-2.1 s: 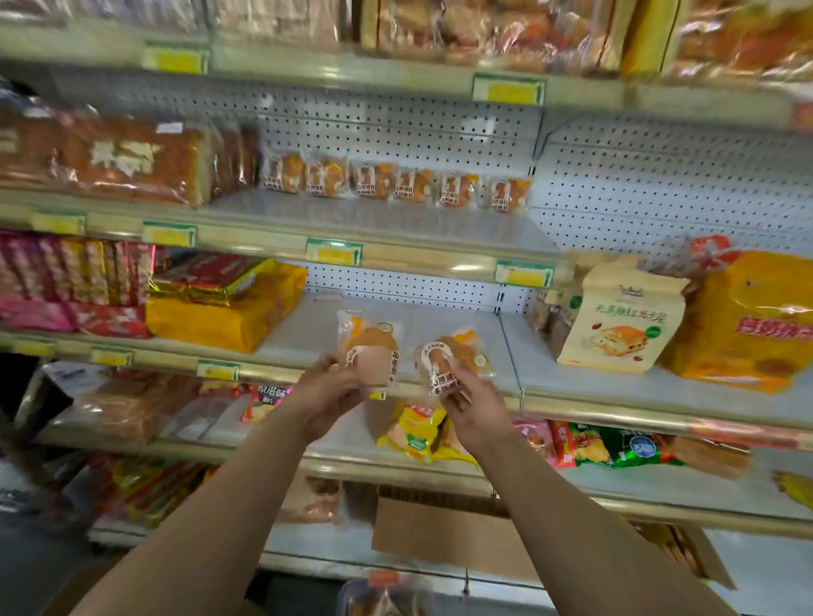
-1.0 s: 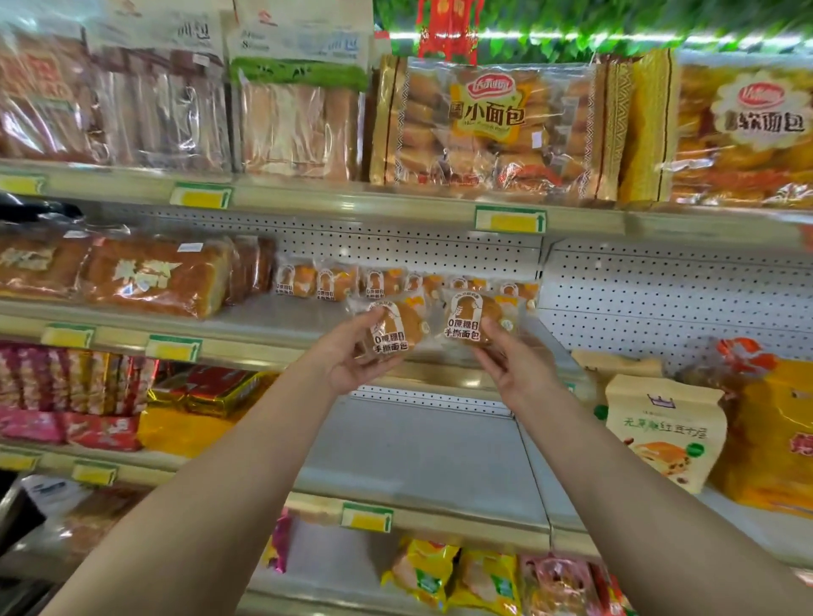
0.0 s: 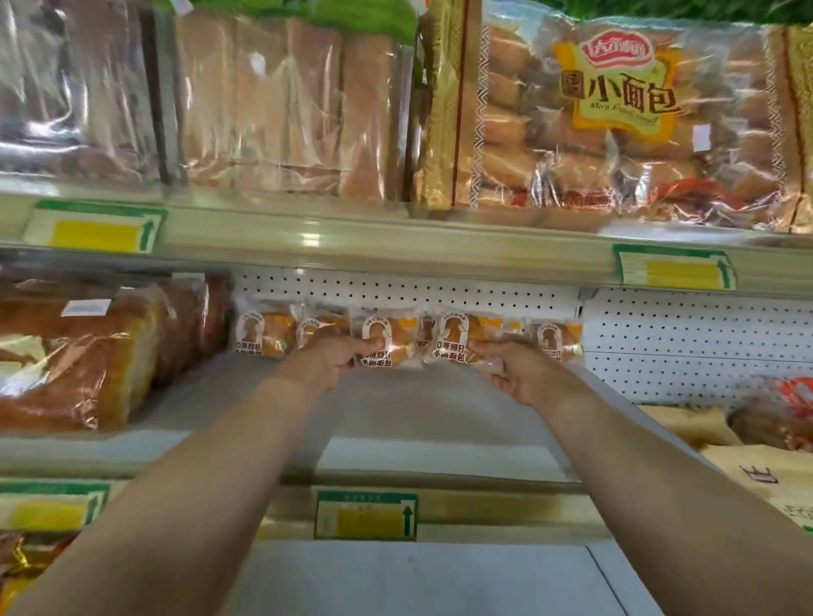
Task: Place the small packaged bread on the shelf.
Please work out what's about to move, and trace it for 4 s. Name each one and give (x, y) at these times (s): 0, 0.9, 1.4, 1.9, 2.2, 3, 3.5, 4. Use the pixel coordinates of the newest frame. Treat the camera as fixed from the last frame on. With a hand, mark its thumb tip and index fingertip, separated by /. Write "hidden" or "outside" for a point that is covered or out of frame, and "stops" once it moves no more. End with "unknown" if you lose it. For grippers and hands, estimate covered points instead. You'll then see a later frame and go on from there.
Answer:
small wrapped bread bun: (464, 340) (446, 344) (445, 344) (443, 342) (442, 342) (449, 347) stops
left hand: (390, 343)/(359, 333) (382, 346)/(358, 334) (370, 348)/(355, 337) (371, 344)/(347, 336) (368, 344)/(340, 337) (414, 347)/(380, 350) (498, 460)/(469, 449) outside
right hand: (461, 346)/(475, 335) (453, 353)/(480, 335) (450, 350)/(478, 333) (451, 352)/(471, 349) (452, 349)/(473, 349) (489, 354)/(506, 362) (584, 441)/(577, 428) outside

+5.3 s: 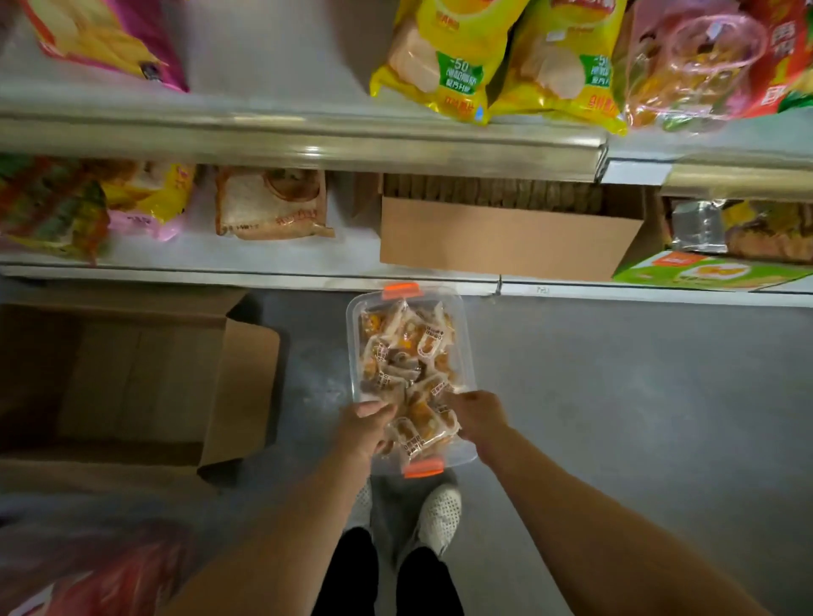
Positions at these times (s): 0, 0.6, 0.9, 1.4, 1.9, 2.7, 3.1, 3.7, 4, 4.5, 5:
small wrapped bread bun: (381, 392) (381, 392) (381, 392) (384, 396) (388, 395) (390, 389) (389, 389) (382, 346) (384, 302) hidden hidden
small wrapped bread bun: (420, 429) (420, 429) (415, 427) (425, 411) (434, 399) (432, 393) (433, 392) (460, 367) (500, 332) hidden hidden
left hand: (396, 406)/(392, 410) (392, 406)/(398, 425) (379, 409)/(395, 423) (369, 406)/(373, 409) (374, 391)/(387, 404) (382, 384)/(395, 411) (383, 397)/(397, 419) (385, 351)/(374, 349) (388, 337)/(382, 301) unknown
right hand: (440, 397)/(446, 413) (425, 402)/(430, 416) (418, 413)/(427, 419) (433, 402)/(440, 403) (444, 393)/(449, 398) (441, 391)/(445, 396) (440, 385)/(445, 396) (471, 351)/(465, 363) (524, 324)/(506, 334) outside unknown

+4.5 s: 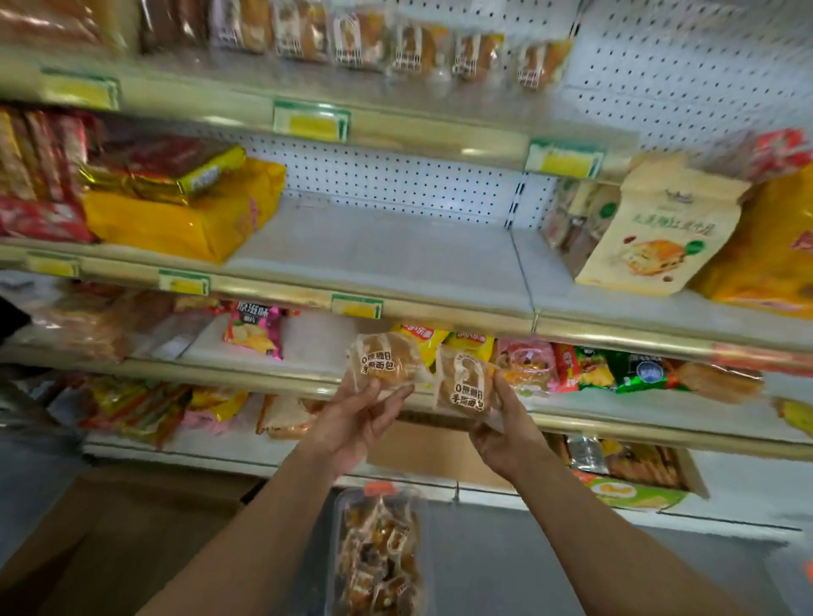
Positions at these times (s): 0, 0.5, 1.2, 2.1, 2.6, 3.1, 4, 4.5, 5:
small wrapped bread bun: (386, 361) (413, 280) (427, 126) (437, 5) outside (495, 43) (489, 60) stops
small wrapped bread bun: (466, 384) (504, 316) (540, 153) (553, 38) (578, 13) (579, 52) (553, 69) (549, 71) (545, 73)
left hand: (391, 388)/(383, 382) (355, 247)/(421, 278) (412, 122)/(420, 138) outside outside (501, 48)/(473, 43) (484, 63)/(453, 47) (479, 63)/(456, 52) (478, 70)/(450, 48)
right hand: (490, 374)/(476, 382) (530, 293)/(504, 303) (583, 124)/(551, 148) (582, 21)/(581, 53) (604, 11)/(604, 16) (600, 51)/(601, 46) (576, 60)/(577, 65) (559, 79)/(575, 64) (555, 81)/(567, 73)

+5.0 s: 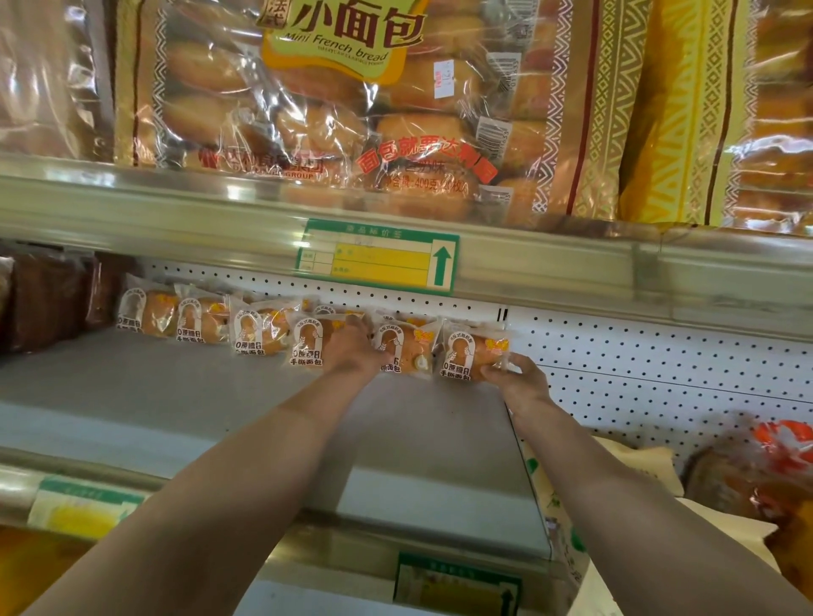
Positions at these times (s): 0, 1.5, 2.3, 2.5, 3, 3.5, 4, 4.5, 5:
left hand: (393, 357)/(364, 334) (260, 405)/(254, 391) outside outside outside outside outside outside outside
right hand: (484, 370)/(498, 357) (314, 422)/(362, 413) outside outside outside outside outside outside outside

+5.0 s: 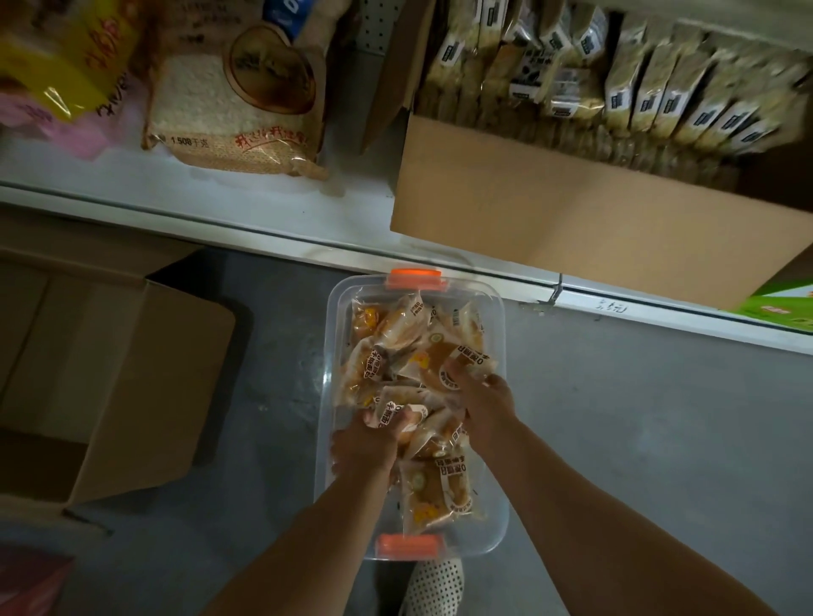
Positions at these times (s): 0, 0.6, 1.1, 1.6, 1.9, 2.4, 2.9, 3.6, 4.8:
small wrapped bread bun: (396, 411) (360, 407) hidden hidden hidden hidden hidden hidden hidden
small wrapped bread bun: (445, 365) (524, 365) hidden hidden hidden hidden hidden hidden hidden
left hand: (411, 399)/(378, 413) (346, 375)/(365, 444) unknown
right hand: (443, 364)/(459, 370) (511, 380)/(503, 383) unknown

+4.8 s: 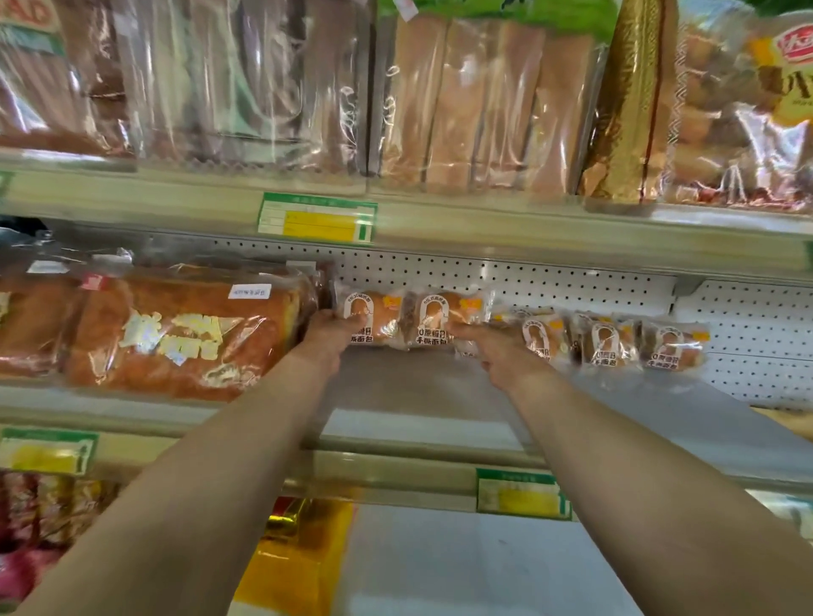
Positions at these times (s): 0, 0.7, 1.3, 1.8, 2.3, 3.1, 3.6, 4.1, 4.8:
small wrapped bread bun: (372, 318) (365, 323) (359, 326) (362, 323) (354, 326) (354, 326) (354, 326) hidden hidden
small wrapped bread bun: (448, 320) (429, 330) (424, 331) (423, 330) (423, 334) (423, 334) (423, 334) hidden hidden
left hand: (367, 315)/(347, 314) (355, 320)/(342, 317) (349, 322)/(331, 318) (357, 319)/(337, 320) (418, 316)/(382, 317) (671, 569)/(633, 549) outside outside outside
right hand: (435, 322)/(461, 323) (424, 342)/(451, 341) (418, 341)/(455, 339) (423, 341)/(462, 335) (468, 339)/(497, 342) (751, 575)/(736, 572) outside outside outside

